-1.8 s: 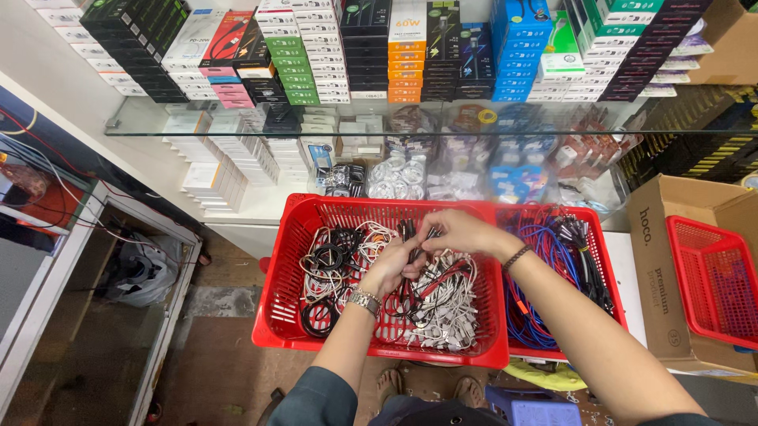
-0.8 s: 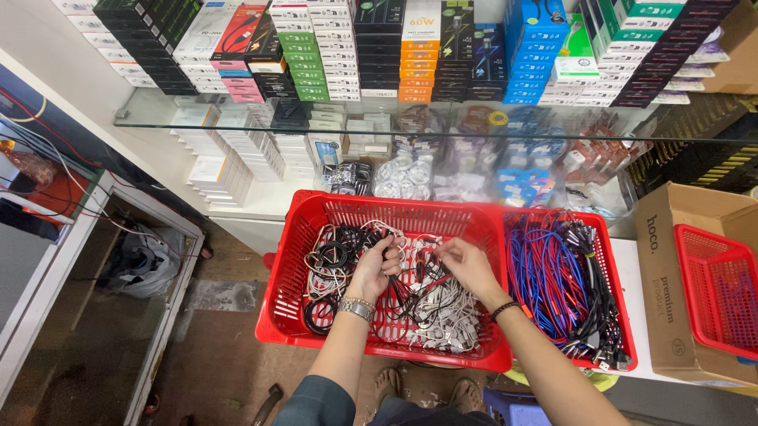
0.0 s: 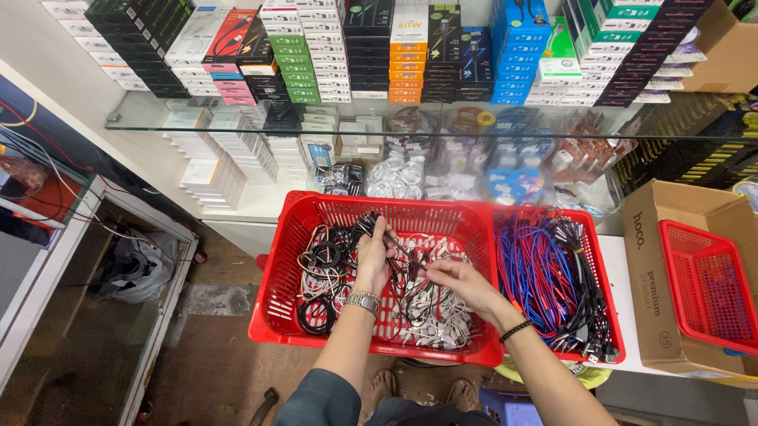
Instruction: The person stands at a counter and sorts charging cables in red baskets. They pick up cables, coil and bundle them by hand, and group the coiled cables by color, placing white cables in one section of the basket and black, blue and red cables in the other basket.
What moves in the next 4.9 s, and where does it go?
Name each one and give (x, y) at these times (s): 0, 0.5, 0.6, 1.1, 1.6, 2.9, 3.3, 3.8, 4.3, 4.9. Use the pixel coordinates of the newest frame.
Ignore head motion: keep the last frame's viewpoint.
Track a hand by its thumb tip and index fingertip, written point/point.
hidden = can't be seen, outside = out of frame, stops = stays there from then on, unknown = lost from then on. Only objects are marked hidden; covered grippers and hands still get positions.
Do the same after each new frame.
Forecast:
bundle of black and red cables: (384, 251) (384, 263) (383, 264) (410, 269) (376, 263) (399, 251) (336, 234) (385, 248) (381, 270) (382, 275)
left hand: (382, 219)/(389, 229) (381, 230)/(388, 243) (381, 231)/(389, 249) (394, 231)/(415, 247) (369, 241)/(378, 250) (400, 229)/(406, 238) (311, 206)/(326, 219) (388, 219)/(399, 235) (380, 234)/(390, 251) (387, 244)/(392, 255)
right hand: (430, 275)/(423, 275) (425, 287)/(418, 274) (422, 264)/(425, 255) (418, 269)/(414, 258) (444, 262)/(447, 258) (424, 278)/(425, 278) (451, 283)/(438, 281) (423, 266)/(426, 262) (418, 230)/(421, 230) (453, 246)/(450, 240)

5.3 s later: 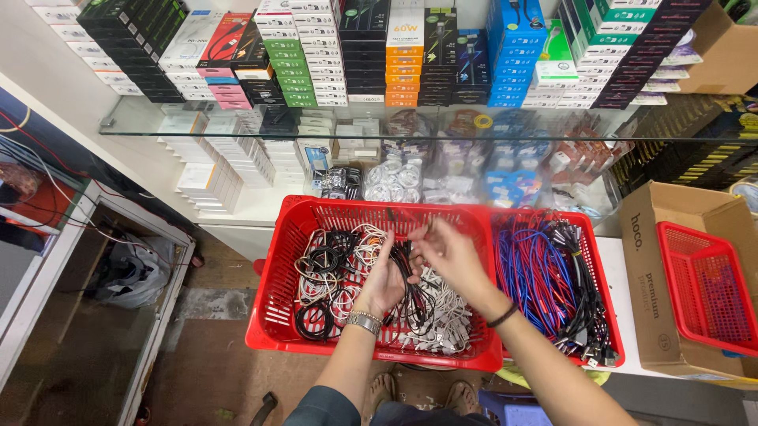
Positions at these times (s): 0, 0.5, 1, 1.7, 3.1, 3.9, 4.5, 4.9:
bundle of black and red cables: (409, 278) (413, 274) (413, 282) (402, 275) (391, 279) (343, 247) (397, 274) (375, 283)
left hand: (387, 235)/(413, 249) (424, 261)/(431, 272) (431, 272)/(433, 284) (425, 262)/(414, 272) (388, 234)/(399, 245) (315, 218)/(327, 227) (407, 253)/(411, 262) (373, 242)/(380, 262)
right hand: (421, 245)/(420, 239) (446, 251)/(443, 236) (417, 247)/(401, 247) (414, 251)/(420, 250) (398, 263)/(402, 265) (446, 283)/(432, 284) (408, 268)/(407, 259) (383, 244)/(380, 237)

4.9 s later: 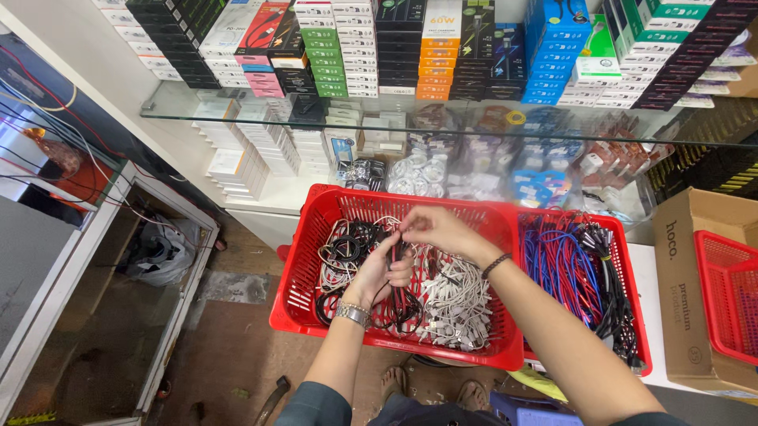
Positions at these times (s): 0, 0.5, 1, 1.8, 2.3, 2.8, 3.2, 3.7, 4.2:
bundle of black and red cables: (397, 277) (361, 267) (423, 263) (355, 236) (419, 263) (382, 266) (380, 265) (447, 258) (461, 242)
left hand: (396, 236)/(402, 256) (361, 240)/(361, 252) (418, 230)/(424, 249) (334, 204)/(347, 213) (429, 235)/(431, 244) (380, 228)/(384, 241) (376, 227)/(381, 239) (462, 241)/(461, 253) (474, 223)/(476, 236)
right hand: (406, 239)/(404, 231) (421, 292)/(420, 286) (426, 246)/(431, 246) (481, 290)/(469, 291) (432, 248)/(432, 243) (433, 280)/(439, 272) (426, 269)/(431, 262) (454, 225)/(447, 232) (493, 185)/(484, 177)

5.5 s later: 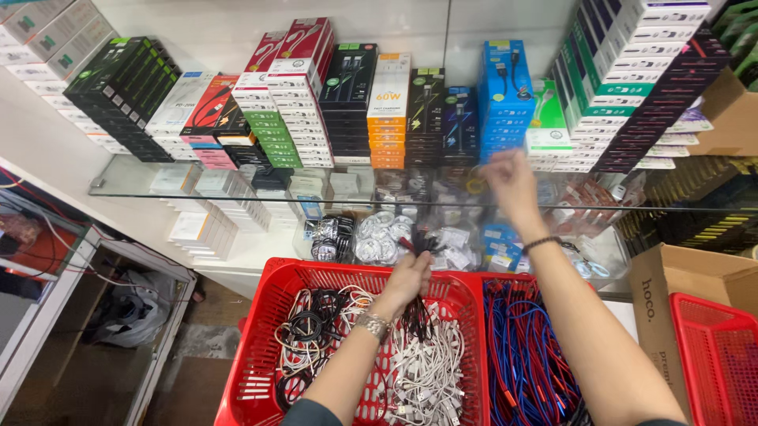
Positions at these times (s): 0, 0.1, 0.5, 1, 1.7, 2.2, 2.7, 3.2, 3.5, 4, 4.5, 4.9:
bundle of black and red cables: (418, 275) (414, 275) (435, 290) (452, 319) (443, 328) (459, 352) (481, 383) (471, 371) (465, 355) (466, 354) (508, 368) (537, 342)
yellow rubber band: (476, 181) (462, 206) (463, 263) (468, 286) (477, 325) (496, 328) (504, 350) (499, 340) (497, 336) (493, 328) hidden hidden
left hand: (430, 254)/(429, 263) (421, 250)/(426, 263) (442, 264)/(441, 278) (452, 322)/(438, 320) (448, 293)/(445, 304) (458, 303)/(461, 316) (487, 350)/(472, 366) (476, 361)/(466, 374) (474, 335)/(461, 351) (458, 308)/(468, 319) (510, 368)/(495, 358) (524, 319)/(522, 314)
right hand: (488, 167)/(497, 157) (467, 202)/(473, 187) (478, 260)/(474, 248) (459, 317)/(462, 288) (521, 347)/(516, 378) (564, 350)/(558, 381) (542, 354)/(507, 302) (473, 364)/(472, 322) (478, 369)/(511, 301) (535, 356)/(533, 322) (507, 340)/(500, 319) (535, 351)/(527, 336)

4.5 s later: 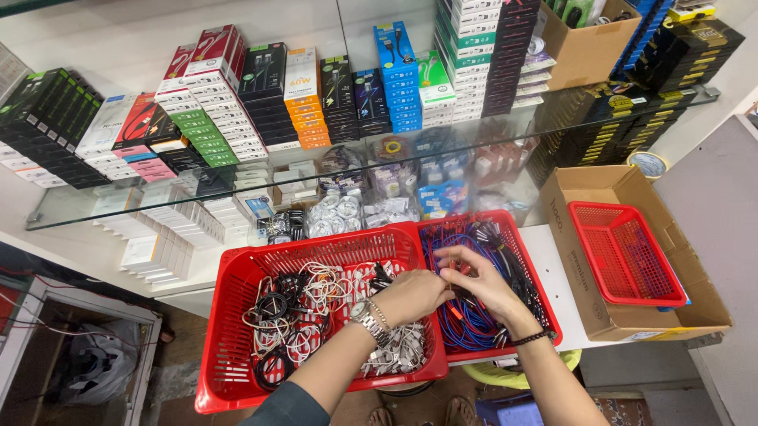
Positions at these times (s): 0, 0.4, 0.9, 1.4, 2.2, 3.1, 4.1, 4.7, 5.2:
bundle of black and red cables: (438, 282) (463, 261) (491, 262) stops
bundle of white cables: hidden hidden hidden hidden (373, 300) (349, 267) (366, 280) (360, 294) (340, 264)
left hand: (452, 294)/(441, 292) (460, 256)/(460, 255) (364, 261)/(374, 264) (370, 296)/(381, 296) (370, 277)/(384, 277) (344, 244)/(352, 247) (368, 265)/(383, 264) (361, 271)/(383, 274) (329, 239)/(336, 238)
right hand: (445, 272)/(439, 259) (471, 277)/(465, 269) (485, 286)/(490, 255) (402, 305)/(411, 305) (420, 294)/(429, 297) (374, 300)/(365, 300) (400, 258)/(406, 259) (411, 241)/(407, 246) (476, 306)/(471, 311)

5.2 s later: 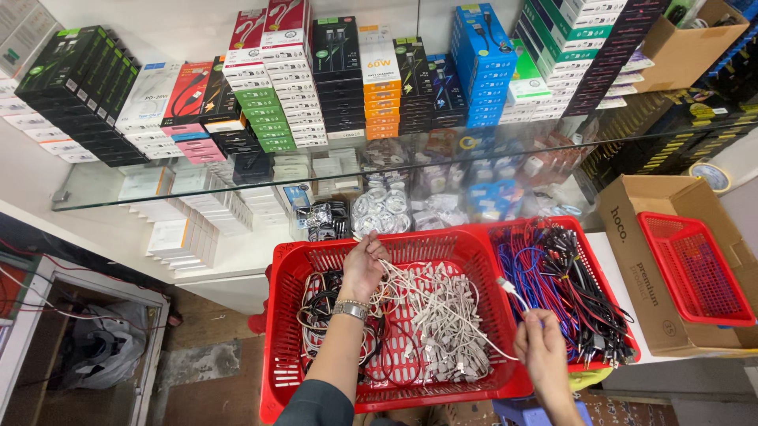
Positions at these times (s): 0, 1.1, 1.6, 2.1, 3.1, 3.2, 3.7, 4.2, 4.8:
bundle of white cables: (378, 260) (349, 289) (366, 290) (395, 276) (378, 283) (386, 282) (398, 280) (351, 270) (369, 278)
left hand: (367, 233)/(375, 233) (323, 261)/(331, 265) (359, 266)/(373, 264) (396, 256)/(406, 265) (379, 264)/(388, 271) (393, 264)/(401, 272) (400, 257)/(405, 259) (346, 245)/(355, 250) (366, 258)/(375, 263)
right hand: (532, 314)/(525, 319) (412, 326)/(401, 320) (447, 285)/(456, 286) (411, 291)/(415, 283) (435, 247)/(422, 251) (450, 236)/(438, 232) (417, 276)/(405, 277) (447, 296)/(465, 295) (438, 295)/(444, 292)

